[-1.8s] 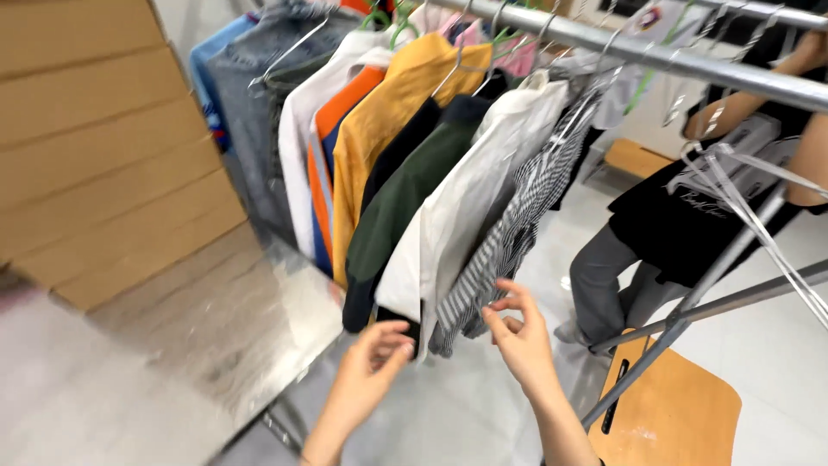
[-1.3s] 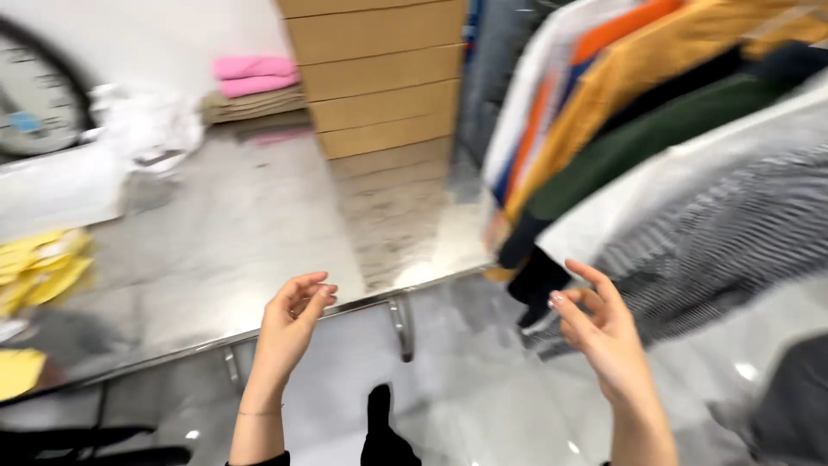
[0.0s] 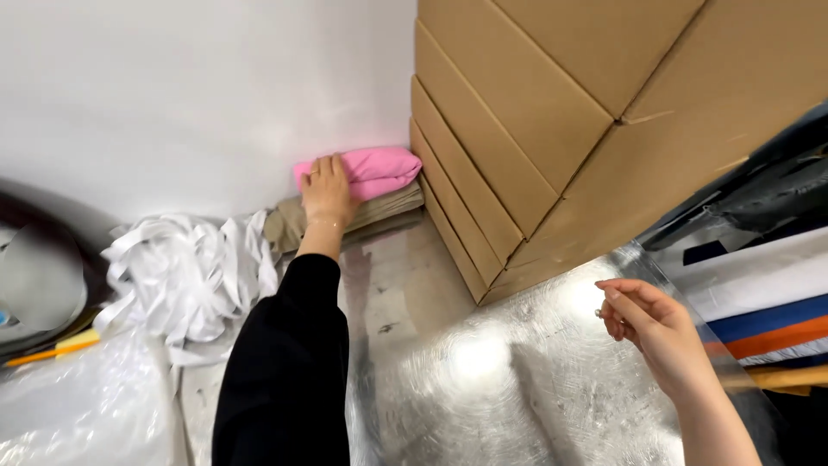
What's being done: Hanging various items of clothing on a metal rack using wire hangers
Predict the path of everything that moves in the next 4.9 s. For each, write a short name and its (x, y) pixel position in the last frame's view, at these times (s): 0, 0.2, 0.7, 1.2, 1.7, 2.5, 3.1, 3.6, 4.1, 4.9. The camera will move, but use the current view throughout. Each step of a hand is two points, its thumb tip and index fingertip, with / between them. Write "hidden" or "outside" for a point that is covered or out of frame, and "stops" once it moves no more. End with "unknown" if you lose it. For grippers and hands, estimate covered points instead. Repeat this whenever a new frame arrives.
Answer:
pink printed T-shirt: (366, 172) (374, 190) (451, 324) outside outside outside outside outside outside hidden
left hand: (355, 203)/(336, 153) (343, 194)/(338, 185) (389, 310)/(369, 291) outside outside outside outside outside unknown
right hand: (613, 294)/(598, 288) (628, 302)/(613, 297) (644, 377)/(628, 360) outside outside outside outside unknown

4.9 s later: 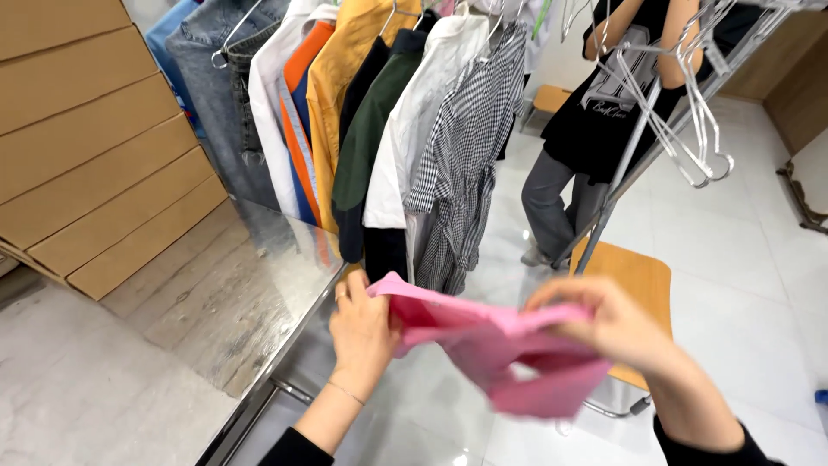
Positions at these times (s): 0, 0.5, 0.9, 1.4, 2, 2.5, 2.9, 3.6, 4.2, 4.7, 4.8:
pink printed T-shirt: (498, 347) (467, 332) (459, 284) (516, 291) (440, 339) (450, 338) (508, 319) (635, 329) (546, 332) (587, 330) (591, 341)
silver wire hanger: (673, 104) (673, 104) (672, 74) (676, 109) (627, 301) (602, 304) (552, 290) (751, 280) (597, 252) (590, 267) (632, 271)
left hand: (396, 318)/(381, 307) (467, 245)/(470, 257) (475, 211)/(475, 223) (474, 217)/(475, 213) (418, 245)/(428, 238) (395, 243)/(399, 241) (555, 270)/(539, 252) (596, 261)/(571, 268) (477, 250)/(472, 254) (428, 265)/(442, 265) (487, 270)/(492, 272)
right hand: (551, 315)/(531, 314) (695, 152)/(726, 137) (695, 122)/(708, 136) (710, 175)/(717, 185) (727, 358)/(696, 337) (687, 361)/(656, 336) (607, 347)/(580, 327) (722, 321)/(670, 341) (666, 311)/(661, 298) (729, 309)/(728, 306) (684, 303)/(693, 303)

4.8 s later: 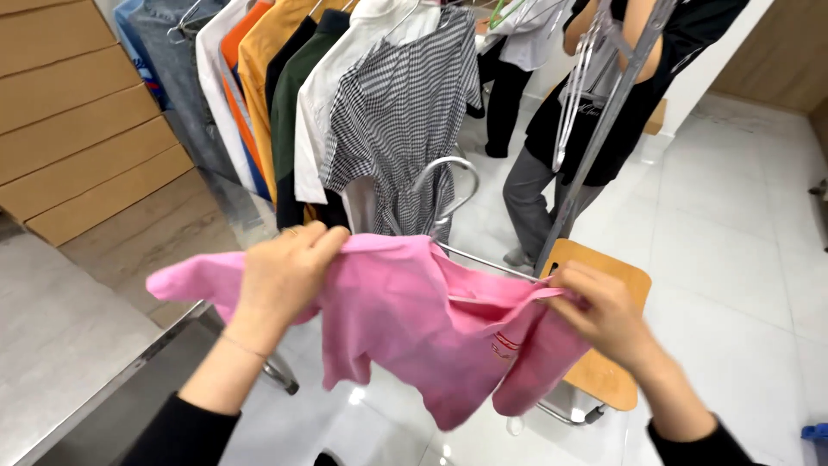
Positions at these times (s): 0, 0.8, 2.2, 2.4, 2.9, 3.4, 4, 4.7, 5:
pink printed T-shirt: (408, 317) (471, 301) (444, 85) (446, 83) (469, 266) stops
khaki trousers: outside outside outside outside outside outside outside outside (18, 286)
silver wire hanger: (450, 252) (592, 238) outside (465, 8) hidden hidden hidden hidden hidden
left hand: (330, 242)/(338, 245) (322, 232)/(323, 228) (433, 83)/(456, 102) (441, 113)/(445, 108) (275, 218)/(283, 206) outside outside (18, 317)/outside (82, 335)/(93, 338)
right hand: (541, 296)/(552, 298) (612, 273)/(604, 274) (465, 48)/(473, 25) (455, 62)/(467, 45) (282, 155)/(276, 153) (157, 230)/(153, 225) (152, 188)/(153, 191) (183, 235)/(184, 237) (171, 285)/(180, 287)

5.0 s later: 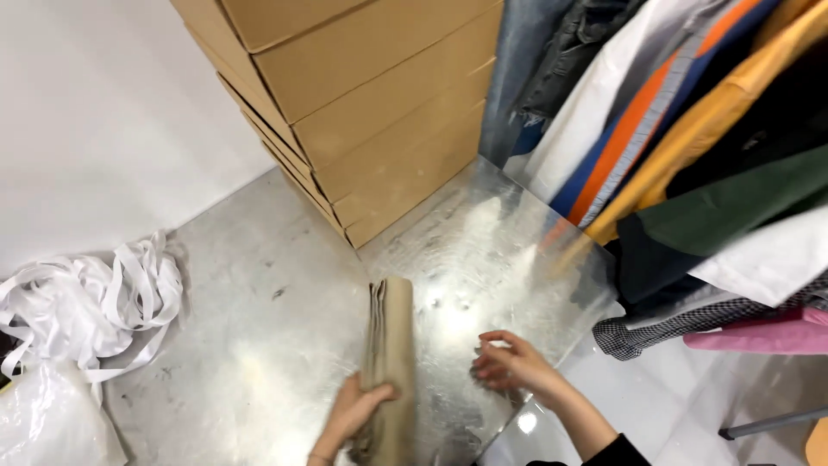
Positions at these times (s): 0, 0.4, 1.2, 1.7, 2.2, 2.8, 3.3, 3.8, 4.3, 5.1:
khaki trousers: (388, 369) (618, 408) outside outside outside outside outside outside outside outside
left hand: (395, 389)/(388, 376) (558, 385)/(542, 391) outside outside outside/(579, 454) outside outside outside outside outside
right hand: (483, 346)/(479, 340) (589, 376)/(573, 347) outside outside/(722, 452) outside outside outside outside outside outside

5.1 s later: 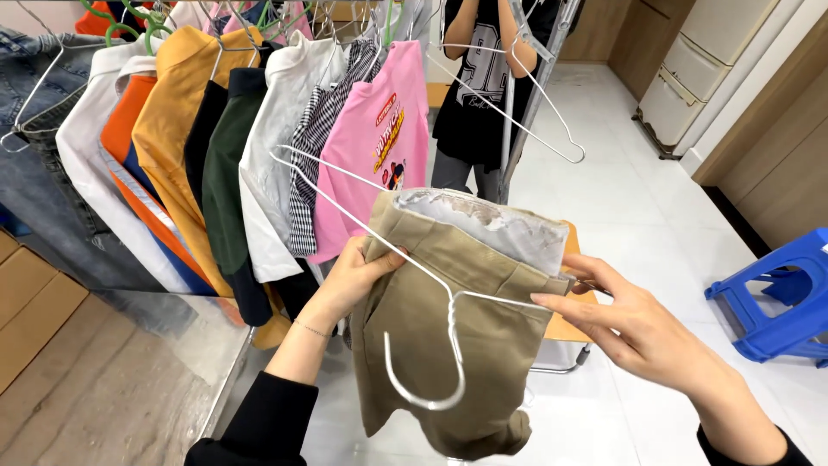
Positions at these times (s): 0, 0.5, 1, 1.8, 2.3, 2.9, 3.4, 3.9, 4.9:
khaki trousers: (453, 317) (441, 344) (434, 332) (514, 343) (398, 406) (465, 339) (424, 359) (455, 319) (479, 302)
silver wire hanger: (420, 259) (375, 351) (358, 364) (395, 390) (429, 326) (461, 286) (461, 257) (466, 255) (493, 253)
left hand: (410, 254)/(417, 244) (381, 274)/(388, 260) (323, 299)/(325, 274) (361, 332)/(361, 345) (388, 277)/(394, 288) (374, 350)/(373, 295) (381, 321)/(368, 315) (379, 321)/(366, 319) (438, 236)/(407, 213)
right hand: (577, 313)/(535, 302) (566, 364)/(530, 303) (466, 316)/(456, 301) (597, 285)/(595, 271) (472, 389)/(455, 359) (493, 271)/(487, 275) (553, 255)/(565, 240) (530, 248)/(525, 245) (497, 253)/(483, 251)

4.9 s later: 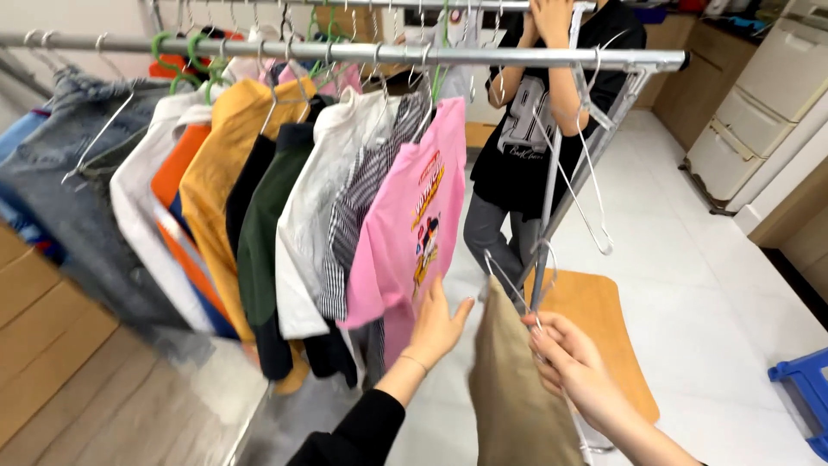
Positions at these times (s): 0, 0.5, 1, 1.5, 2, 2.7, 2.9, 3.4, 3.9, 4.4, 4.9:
khaki trousers: (515, 388) (475, 204) (482, 199) (476, 229) (466, 221) (466, 221) (466, 221) (466, 221) hidden hidden hidden
silver wire hanger: (533, 330) (503, 142) (466, 146) (466, 146) (466, 146) (466, 146) (466, 146) hidden hidden hidden hidden
left hand: (471, 298)/(439, 269) (471, 174)/(475, 179) (465, 182)/(476, 183) (454, 262)/(465, 267) (361, 285)/(385, 279) (175, 447)/(222, 415) outside outside unknown
right hand: (538, 332)/(522, 327) (497, 106)/(490, 105) (507, 166)/(511, 164) (479, 281)/(475, 278) (511, 292)/(503, 286) (429, 348)/(419, 336) (380, 398)/(373, 383) outside outside outside outside

